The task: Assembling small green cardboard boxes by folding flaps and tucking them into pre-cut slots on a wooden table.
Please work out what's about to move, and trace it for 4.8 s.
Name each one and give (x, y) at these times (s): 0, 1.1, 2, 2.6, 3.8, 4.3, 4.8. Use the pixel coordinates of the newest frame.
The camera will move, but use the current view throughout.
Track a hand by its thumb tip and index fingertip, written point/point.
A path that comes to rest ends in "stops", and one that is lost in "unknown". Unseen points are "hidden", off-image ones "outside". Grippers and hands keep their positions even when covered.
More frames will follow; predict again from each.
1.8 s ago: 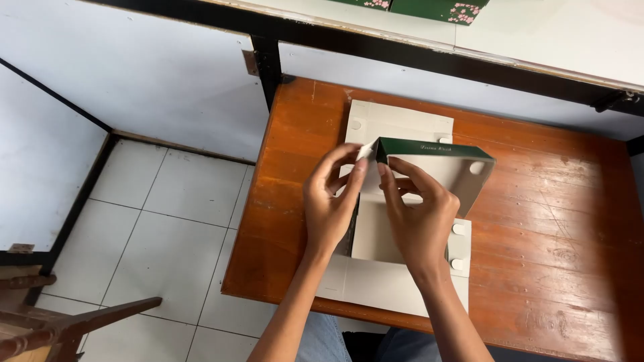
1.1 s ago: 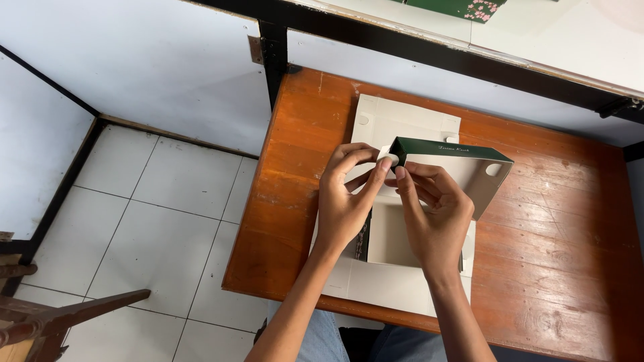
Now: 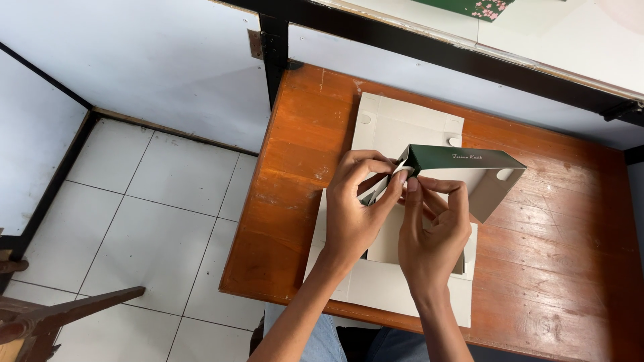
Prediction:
green printed cardboard box: (433, 193) (434, 193) (434, 192) (437, 195) (439, 194) (444, 194) (452, 203)
left hand: (403, 172)/(396, 172) (403, 173)/(395, 169) (402, 175)/(395, 176) (405, 173)/(398, 169) (409, 172)/(401, 168) (413, 172)/(400, 153) (408, 170)/(407, 160)
right hand: (413, 183)/(416, 185) (417, 184)/(416, 187) (418, 182)/(417, 186) (417, 183)/(416, 184) (420, 182)/(420, 179) (432, 195)/(427, 187) (451, 149)/(446, 148)

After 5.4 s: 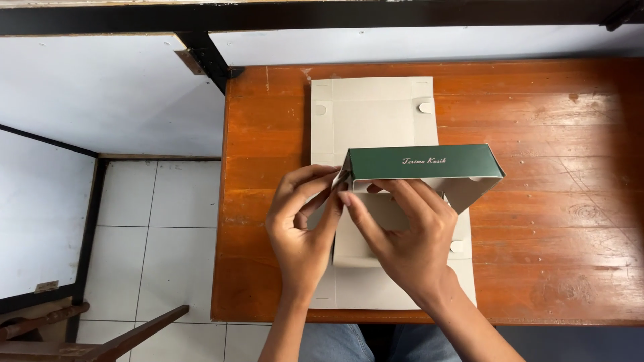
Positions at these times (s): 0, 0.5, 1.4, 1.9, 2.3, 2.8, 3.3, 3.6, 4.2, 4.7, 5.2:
green printed cardboard box: (413, 186) (387, 185) (386, 188) (387, 190) (387, 192) (397, 194) (401, 193) (403, 194) (406, 191) (412, 194) (408, 216)
left hand: (342, 191)/(341, 177) (338, 186)/(340, 176) (339, 188)/(333, 183) (337, 193)/(330, 189) (330, 195)/(333, 183) (342, 195)/(336, 180) (338, 192)/(336, 177) (343, 192)/(336, 174) (346, 188)/(337, 172) (339, 182)/(347, 172) (329, 191)/(341, 179)
right hand: (347, 193)/(367, 186) (365, 193)/(369, 192) (360, 198)/(369, 198) (358, 200)/(360, 204) (352, 202)/(355, 203) (352, 205)/(362, 201) (359, 197)/(363, 198) (362, 196)/(363, 193) (364, 194)/(362, 193) (371, 183)/(357, 198) (458, 228)/(509, 193)

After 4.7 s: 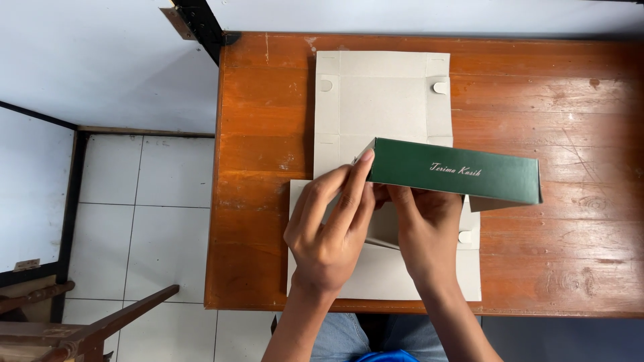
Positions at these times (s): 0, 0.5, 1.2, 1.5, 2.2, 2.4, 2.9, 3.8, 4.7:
green printed cardboard box: (438, 184) (434, 213) (431, 225) (434, 223) (433, 234) (434, 247) (412, 244) (407, 239) (390, 225)
left hand: (354, 168)/(367, 158) (342, 178)/(359, 165) (353, 197)/(359, 189) (354, 197)/(362, 193) (353, 211)/(361, 204) (357, 237)/(360, 218) (356, 298)/(361, 257) (361, 231)/(341, 178) (345, 233)/(327, 195)
right hand: (388, 170)/(371, 186) (480, 222)/(543, 186) (498, 206)/(509, 185) (516, 195)/(501, 187) (514, 214)/(502, 194) (495, 247)/(514, 212) (453, 291)/(462, 249) (452, 239)/(465, 187) (447, 229)/(455, 185)

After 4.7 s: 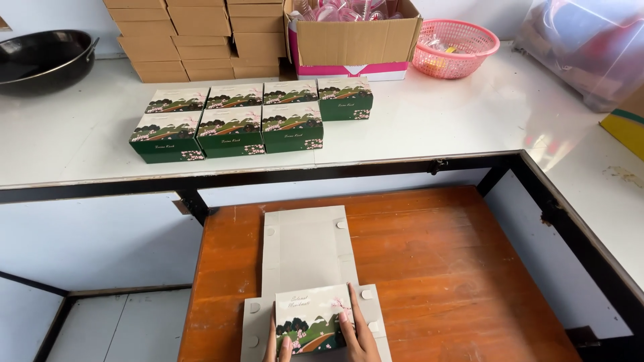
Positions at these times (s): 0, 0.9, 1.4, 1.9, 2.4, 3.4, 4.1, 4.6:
green printed cardboard box: (314, 320) (381, 152) (362, 119) (354, 119) (350, 124) hidden hidden hidden
flat die-cut cardboard box blank: (310, 269) (310, 269) (310, 269) (310, 269) (310, 269) (309, 297) (309, 293) (309, 292)
left hand: (286, 335)/(274, 308) (364, 181)/(343, 158) (363, 149)/(332, 129) (343, 213)/(337, 187) outside/(284, 359) outside outside/(328, 356) outside/(327, 353)
right hand: (343, 311)/(350, 282) (403, 159)/(412, 143) (380, 117)/(391, 112) (373, 115)/(381, 109) (391, 212)/(388, 202) outside/(388, 361) outside outside

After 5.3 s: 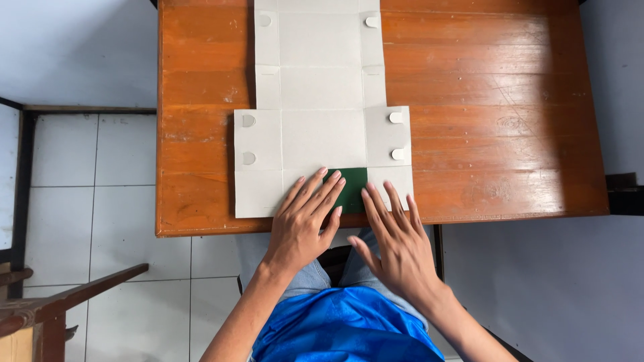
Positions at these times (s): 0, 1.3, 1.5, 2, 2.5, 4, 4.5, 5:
flat die-cut cardboard box blank: (322, 106) (284, 107) (282, 107) (299, 107) (300, 106) (318, 99) (320, 98) (320, 87)
left hand: (339, 208)/(344, 179) (257, 235)/(229, 207) (275, 243)/(255, 208) (312, 236)/(306, 203) (312, 248)/(305, 214) (286, 234)/(285, 207) (321, 140)/(328, 122) (334, 117)/(339, 105)
right hand: (348, 240)/(363, 191) (284, 242)/(287, 199) (287, 242)/(288, 201) (309, 251)/(307, 229) (261, 227)/(267, 177) (335, 268)/(319, 252) (401, 164)/(414, 141) (396, 150)/(376, 120)

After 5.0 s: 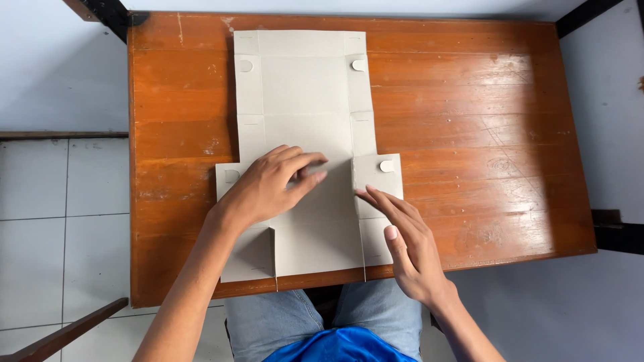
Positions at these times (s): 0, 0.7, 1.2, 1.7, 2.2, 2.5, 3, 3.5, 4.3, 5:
flat die-cut cardboard box blank: (307, 149) (307, 148) (305, 152) (306, 153) (305, 163) (302, 165) (293, 168) (297, 162) (298, 164) (296, 175)
left hand: (322, 177)/(327, 160) (331, 208)/(331, 165) (323, 218)/(332, 163) (324, 219)/(331, 165) (254, 196)/(251, 164) (213, 232)/(202, 207) (219, 245)/(209, 213) (264, 206)/(268, 181) (271, 206)/(275, 172) (236, 210)/(245, 181)
right hand: (390, 225)/(368, 187) (358, 206)/(345, 172) (381, 229)/(348, 212) (387, 226)/(353, 216) (419, 285)/(396, 267) (305, 299)/(280, 260) (289, 264)/(262, 234) (291, 276)/(278, 250) (288, 257)/(257, 229) (349, 263)/(322, 237)

